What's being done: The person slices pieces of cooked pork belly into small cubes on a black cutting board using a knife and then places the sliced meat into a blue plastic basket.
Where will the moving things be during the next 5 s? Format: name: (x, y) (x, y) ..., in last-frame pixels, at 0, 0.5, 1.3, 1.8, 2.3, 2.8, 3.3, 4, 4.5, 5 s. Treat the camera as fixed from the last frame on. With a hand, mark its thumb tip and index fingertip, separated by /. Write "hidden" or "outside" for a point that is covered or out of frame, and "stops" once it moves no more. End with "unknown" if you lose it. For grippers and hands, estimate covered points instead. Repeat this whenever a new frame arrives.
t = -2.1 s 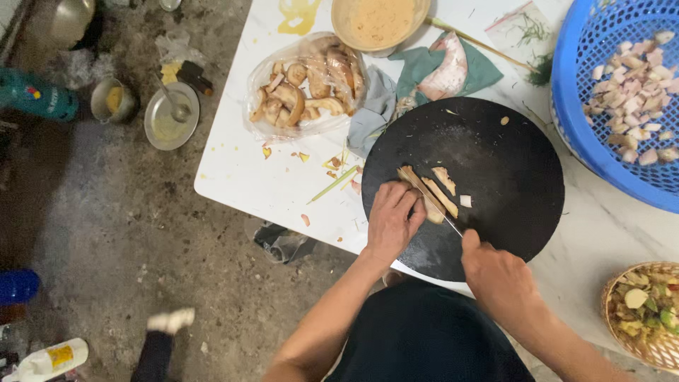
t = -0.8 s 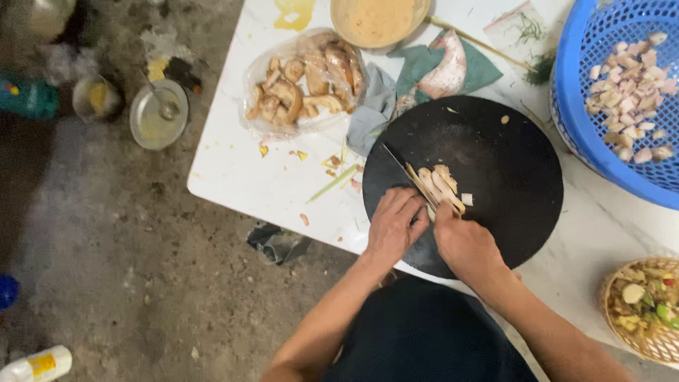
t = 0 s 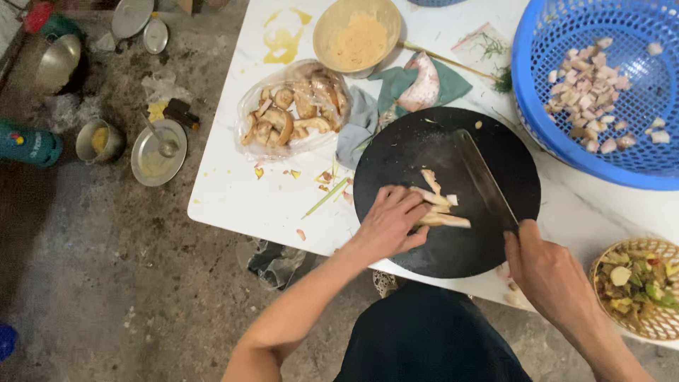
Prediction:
cleaver with dark handle: (491, 191) (507, 246) (503, 237) (465, 234) (478, 212) (464, 212) (451, 222) (438, 208) (422, 199) (427, 208)
bunch of pork belly strips and cubes: (435, 210) (432, 215) (416, 198) (414, 211) (419, 205) (419, 202) (418, 205) stops
left hand: (426, 230)/(428, 208) (429, 236)/(433, 210) (442, 230)/(440, 215) (412, 231)/(411, 197) (411, 194)/(415, 168) (415, 210)/(409, 190) (426, 217)/(415, 191) (423, 220)/(408, 191) (420, 218)/(409, 192) (421, 225)/(403, 192)
right hand: (505, 238)/(524, 243) (526, 298)/(542, 308) (519, 290)/(536, 298) (487, 282)/(499, 281) (498, 259)/(514, 264) (496, 258)/(508, 261) (496, 263)/(497, 263) (488, 254)/(484, 253) (460, 240)/(461, 238) (473, 252)/(474, 254)

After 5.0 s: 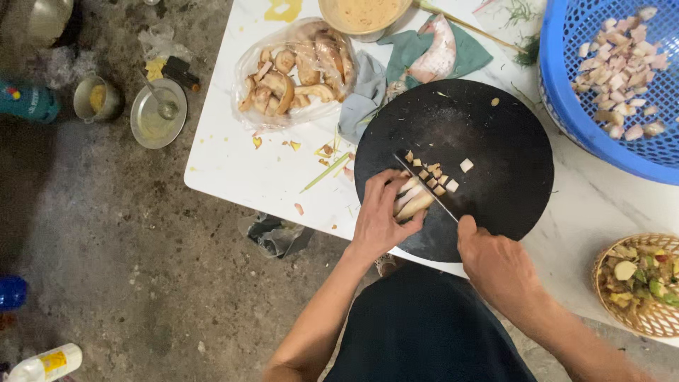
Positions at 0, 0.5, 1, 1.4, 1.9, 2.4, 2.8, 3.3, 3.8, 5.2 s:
cleaver with dark handle: (431, 194) (413, 183) (427, 200) (419, 200) (424, 199) (406, 196) (420, 203) (398, 197) (424, 212) (402, 198)
left hand: (423, 213)/(406, 178) (415, 212)/(406, 184) (417, 216)/(404, 187) (411, 212)/(406, 189) (413, 220)/(400, 194) (404, 213)/(399, 197) (407, 218)/(394, 197) (400, 218)/(397, 207) stops
right hand: (475, 242)/(476, 245) (448, 228)/(449, 225) (471, 247)/(471, 247) (458, 243)/(457, 241) (459, 246)/(467, 250) (443, 241)/(443, 237) (461, 248)/(463, 249) (436, 245)/(437, 241) (468, 256)/(469, 259) (438, 244)/(443, 243)

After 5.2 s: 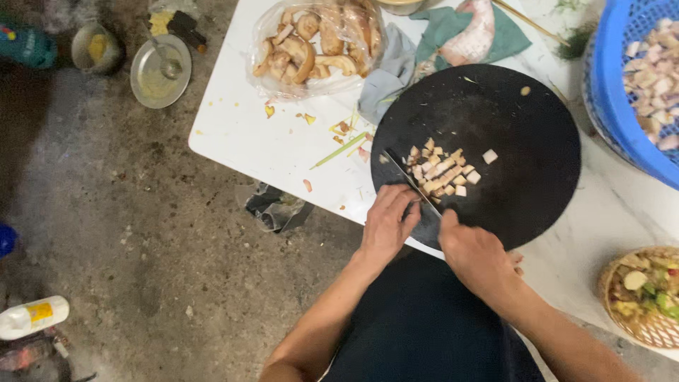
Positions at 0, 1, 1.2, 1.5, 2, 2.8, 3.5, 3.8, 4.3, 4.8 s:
cleaver with dark handle: (418, 189) (496, 166) (498, 171) (497, 155) (541, 180) (475, 190) outside outside outside outside
bunch of pork belly strips and cubes: (439, 173) (424, 152) (422, 154) (424, 153) (440, 169) (465, 155) (677, 78) (664, 81) outside (676, 69)
left hand: (418, 208)/(416, 196) (475, 162)/(480, 145) (479, 166)/(476, 155) (483, 168)/(484, 162) (439, 171)/(414, 141) (485, 158)/(475, 137) outside (638, 110)/(668, 59) (658, 76)/(667, 72) (636, 107)/(656, 109)
right hand: (451, 238)/(456, 238) (520, 234)/(528, 226) (525, 234)/(531, 233) (508, 211)/(521, 209) (545, 233)/(559, 241) (472, 224)/(480, 235) outside outside outside outside

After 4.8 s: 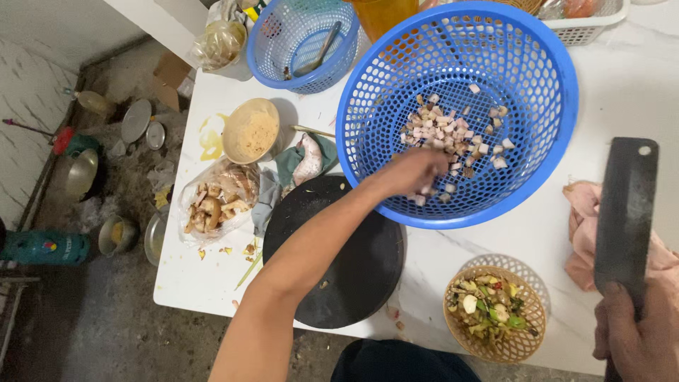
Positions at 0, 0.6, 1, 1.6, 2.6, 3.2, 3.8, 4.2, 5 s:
cleaver with dark handle: (625, 221) (491, 233) (382, 270) (362, 277) (346, 261) (367, 246) (374, 248) (373, 253) (377, 257)
long pork belly slice: (223, 213) (223, 213) (223, 213) (230, 207) (196, 218) (304, 259) (298, 256) (286, 262) (287, 252)
wide curved pork belly slice: hidden hidden hidden hidden (188, 198) (283, 217) (265, 222) (265, 222) (302, 219)
narrow curved pork belly piece: hidden hidden hidden hidden hidden hidden (257, 249) (267, 232) (267, 232)
left hand: (431, 176)/(447, 172) (244, 222)/(234, 207) (226, 198)/(226, 193) (242, 210)/(247, 195) (159, 176)/(156, 185) (291, 216)/(286, 214) (303, 253)/(303, 242) (297, 264)/(286, 244) (294, 244)/(292, 233)
right hand: (612, 288)/(609, 304) (514, 301)/(525, 302) (411, 307)/(418, 304) (386, 312)/(396, 307) (368, 297)/(379, 295) (379, 285)/(396, 296) (386, 291)/(402, 302) (385, 293)/(402, 303) (393, 303)/(407, 306)

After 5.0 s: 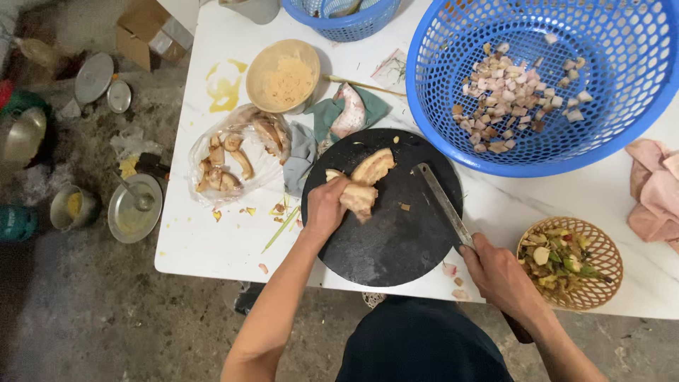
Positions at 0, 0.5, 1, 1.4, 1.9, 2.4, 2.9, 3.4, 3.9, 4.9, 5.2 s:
cleaver with dark handle: (445, 209) (417, 208) (382, 210) (383, 186) (383, 212) (386, 241) (387, 237) (381, 243) (351, 215) (370, 243) (354, 225)
long pork belly slice: (358, 199) (360, 238) (367, 248) (333, 211) (360, 241) (364, 237) (364, 235) (366, 235) (361, 223) (364, 232) (361, 228)
wide curved pork belly slice: (372, 167) (385, 230) (391, 217) (391, 191) (387, 185) stops
narrow curved pork belly piece: (335, 175) (335, 175) (356, 201) (358, 180) (355, 169) stops
left hand: (350, 197)/(352, 184) (353, 225)/(355, 211) (365, 234)/(351, 220) (336, 232)/(314, 219) (356, 253)/(342, 233) (363, 248)/(358, 229) (362, 246)/(354, 226) (357, 244)/(353, 228) (358, 244)/(351, 227) (354, 241)/(347, 223) (350, 240)/(345, 221)
right hand: (464, 252)/(476, 256) (441, 247)/(452, 250) (410, 243)/(422, 244) (412, 216)/(420, 213) (411, 248)/(424, 249) (425, 281)/(428, 284) (415, 276)/(424, 281) (414, 287)/(419, 290) (382, 257)/(385, 253) (399, 297)/(402, 302) (374, 273)/(383, 271)

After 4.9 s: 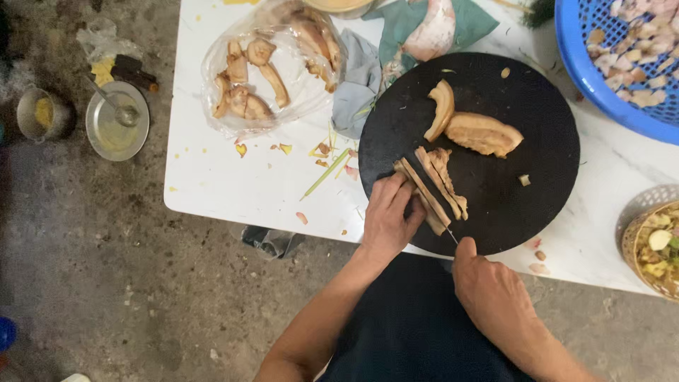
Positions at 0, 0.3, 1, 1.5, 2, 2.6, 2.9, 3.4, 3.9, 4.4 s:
cleaver with dark handle: (431, 202) (414, 181) (432, 204) (474, 157) (496, 183) (469, 181) (450, 168) (472, 170) (438, 163) (456, 172)
long pork belly slice: (433, 191) (429, 187) (429, 191) (424, 187) (427, 175) (435, 178) stops
left hand: (418, 202)/(415, 181) (413, 200)/(411, 179) (413, 196)/(408, 179) (457, 213)/(411, 185) (425, 197)/(425, 162) (449, 188)/(437, 166) (443, 187)/(435, 163) (445, 186)/(434, 164) (442, 187)/(435, 168) (439, 189)/(429, 169)
right hand: (467, 265)/(472, 271) (439, 238)/(451, 237) (453, 254)/(467, 259) (503, 214)/(518, 216) (535, 235)/(555, 231) (519, 226)/(533, 230) (489, 208)/(501, 207) (515, 219)/(531, 221) (483, 203)/(486, 202) (503, 219)/(518, 222)

